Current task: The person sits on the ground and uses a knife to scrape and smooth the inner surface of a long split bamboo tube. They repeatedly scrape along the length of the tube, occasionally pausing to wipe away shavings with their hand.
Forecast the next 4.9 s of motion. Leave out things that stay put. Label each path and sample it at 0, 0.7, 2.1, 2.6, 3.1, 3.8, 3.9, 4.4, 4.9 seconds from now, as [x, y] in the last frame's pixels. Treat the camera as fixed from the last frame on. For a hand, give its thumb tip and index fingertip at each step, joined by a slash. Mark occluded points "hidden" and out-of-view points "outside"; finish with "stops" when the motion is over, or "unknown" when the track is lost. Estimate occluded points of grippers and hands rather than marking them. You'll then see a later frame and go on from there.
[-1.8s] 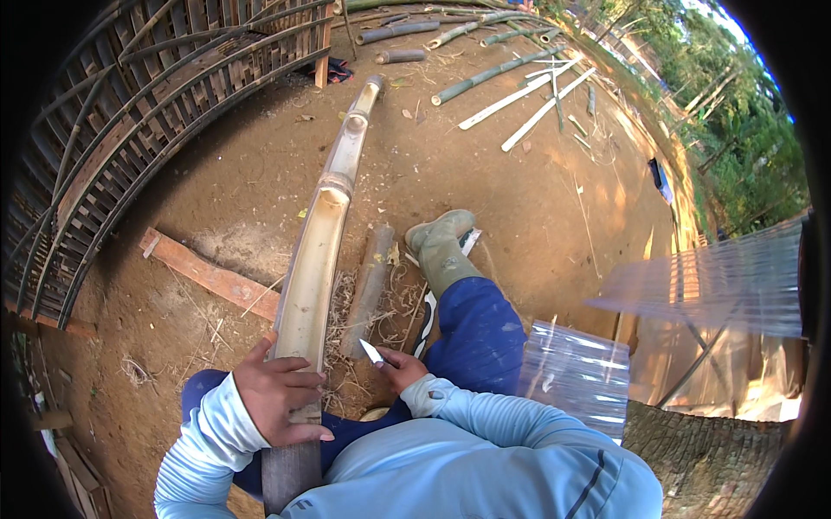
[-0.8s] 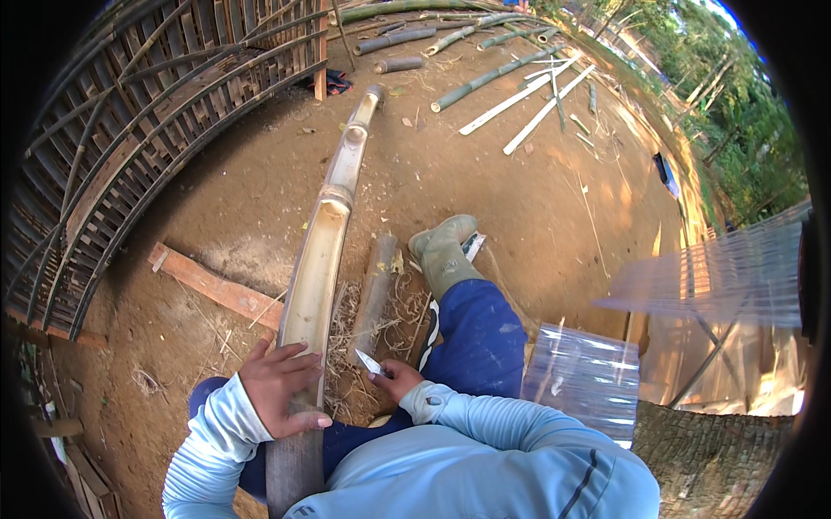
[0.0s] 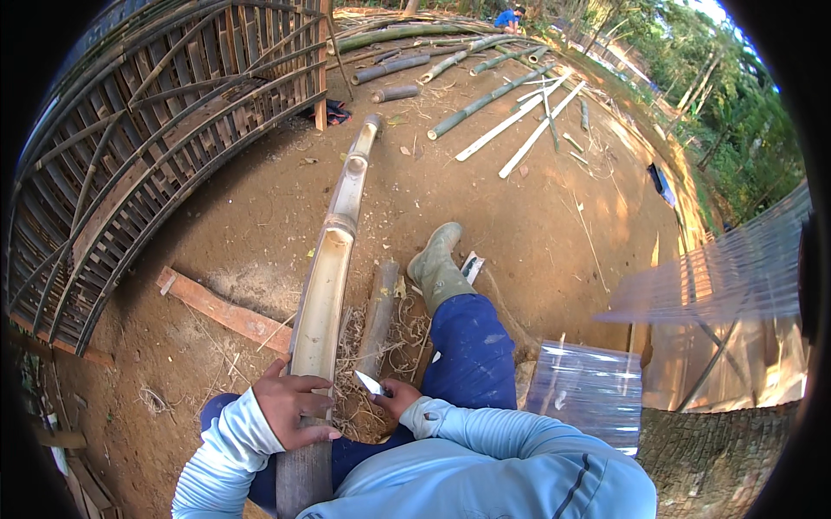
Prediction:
small knife with black handle: [377, 388] [376, 385] [378, 390] [373, 388] [375, 384] [381, 368] [376, 365] [371, 360] [370, 360]
long split bamboo tube: [322, 301] [316, 309] [311, 310] [319, 297] [325, 297] [302, 343] [301, 345] [302, 347] [302, 375]
left hand: [337, 442]/[326, 409] [334, 441]/[327, 402] [333, 445]/[319, 397] [335, 441]/[319, 401] [347, 444]/[321, 397] [321, 431]/[318, 373] [317, 443]/[315, 386] [313, 453]/[314, 394] [321, 401]/[324, 330]
right hand: [366, 396]/[375, 393] [369, 394]/[378, 391] [370, 398]/[379, 395] [364, 397]/[372, 391] [365, 391]/[371, 389] [379, 370]/[374, 370] [376, 368]/[371, 369] [369, 363]/[362, 362] [368, 364]/[364, 367]

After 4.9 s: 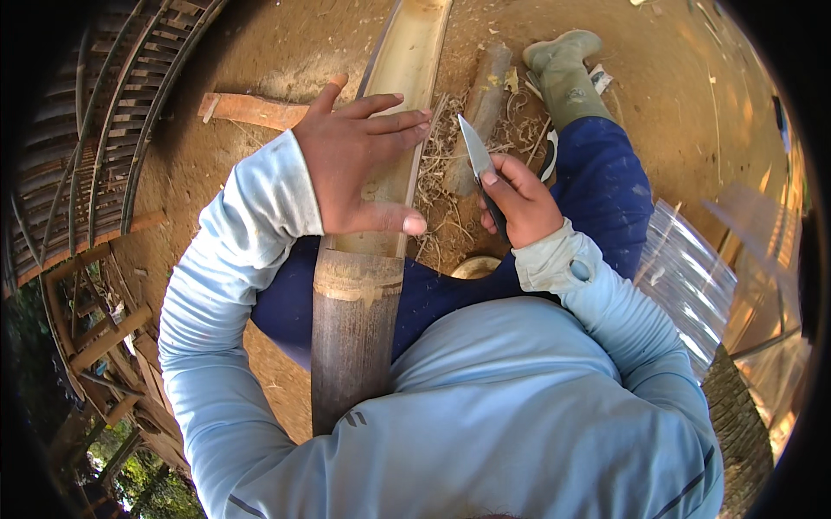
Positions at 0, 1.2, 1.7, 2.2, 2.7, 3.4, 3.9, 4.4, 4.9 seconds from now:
small knife with black handle: [483, 169] [452, 27] [450, 38] [447, 51] [448, 66] [447, 84] [445, 101] [444, 112] [442, 135]
long split bamboo tube: [379, 188] [382, 171] [381, 172] [381, 165] [382, 162] [382, 161] [381, 166] [379, 173] [381, 190]
left hand: [407, 229]/[418, 119] [409, 35]/[435, 13] [405, 37]/[431, 22] [398, 44]/[429, 30] [393, 60]/[425, 45] [388, 78]/[426, 62] [382, 96]/[422, 80] [375, 110]/[428, 89] [368, 134]/[425, 110]
right hand: [480, 173]/[473, 176] [452, 24]/[455, 21] [456, 39]/[453, 30] [450, 51]/[447, 42] [452, 67]/[450, 57] [452, 85]/[449, 74] [451, 104]/[451, 95] [454, 115]/[451, 101] [450, 141]/[449, 125]

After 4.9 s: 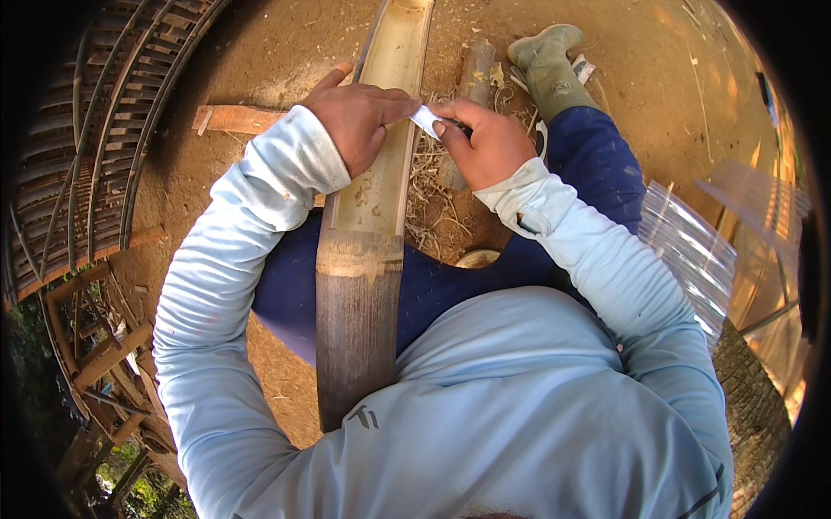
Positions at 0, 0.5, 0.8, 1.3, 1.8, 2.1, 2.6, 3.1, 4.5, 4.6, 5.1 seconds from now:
small knife with black handle: [432, 123] [431, 141] [431, 150] [430, 161] [429, 185] [429, 198] [429, 205] [425, 226] [422, 221] [423, 222] [424, 232]
long split bamboo tube: [377, 179] [377, 192] [377, 201] [379, 211] [384, 129] [379, 139] [378, 147] [373, 166] [372, 163] [373, 163] [372, 170]
left hand: [361, 125]/[414, 100] [355, 146]/[411, 119] [353, 156]/[412, 126] [355, 168]/[410, 140] [366, 193]/[401, 164] [354, 218]/[402, 175] [358, 227]/[400, 181] [359, 259]/[395, 203] [365, 249]/[391, 198] [365, 248]/[391, 201] [363, 253]/[394, 210]
right hand: [440, 128]/[439, 113] [440, 146]/[435, 131] [440, 155]/[432, 138] [439, 168]/[432, 150] [438, 190]/[431, 172] [438, 204]/[430, 184] [438, 213]/[427, 191] [436, 231]/[422, 210] [435, 227]/[422, 206] [435, 229]/[422, 208] [433, 239]/[421, 218]

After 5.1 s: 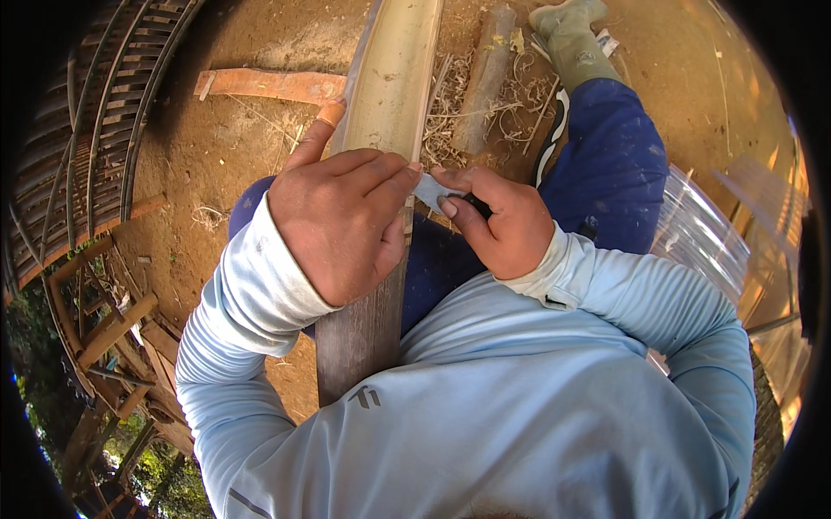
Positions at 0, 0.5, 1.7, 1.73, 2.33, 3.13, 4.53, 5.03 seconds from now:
small knife with black handle: [440, 195] [443, 201] [469, 171] [475, 164] [494, 153] [445, 76] [436, 168] [436, 141]
long split bamboo tube: [386, 125] [387, 130] [391, 85] [391, 88] [387, 110] [374, 180] hidden [394, 70]
left hand: [373, 216]/[409, 169] [375, 219]/[410, 182] [373, 217]/[391, 112] [373, 217]/[393, 116] [372, 222]/[379, 194] [388, 94]/[427, 41] unknown
right hand: [450, 203]/[438, 179] [450, 212]/[441, 186] [481, 181]/[471, 158] [488, 173]/[478, 151] [495, 164]/[488, 143] [445, 78]/[442, 63] [442, 179]/[435, 152] [440, 149]/[437, 124]

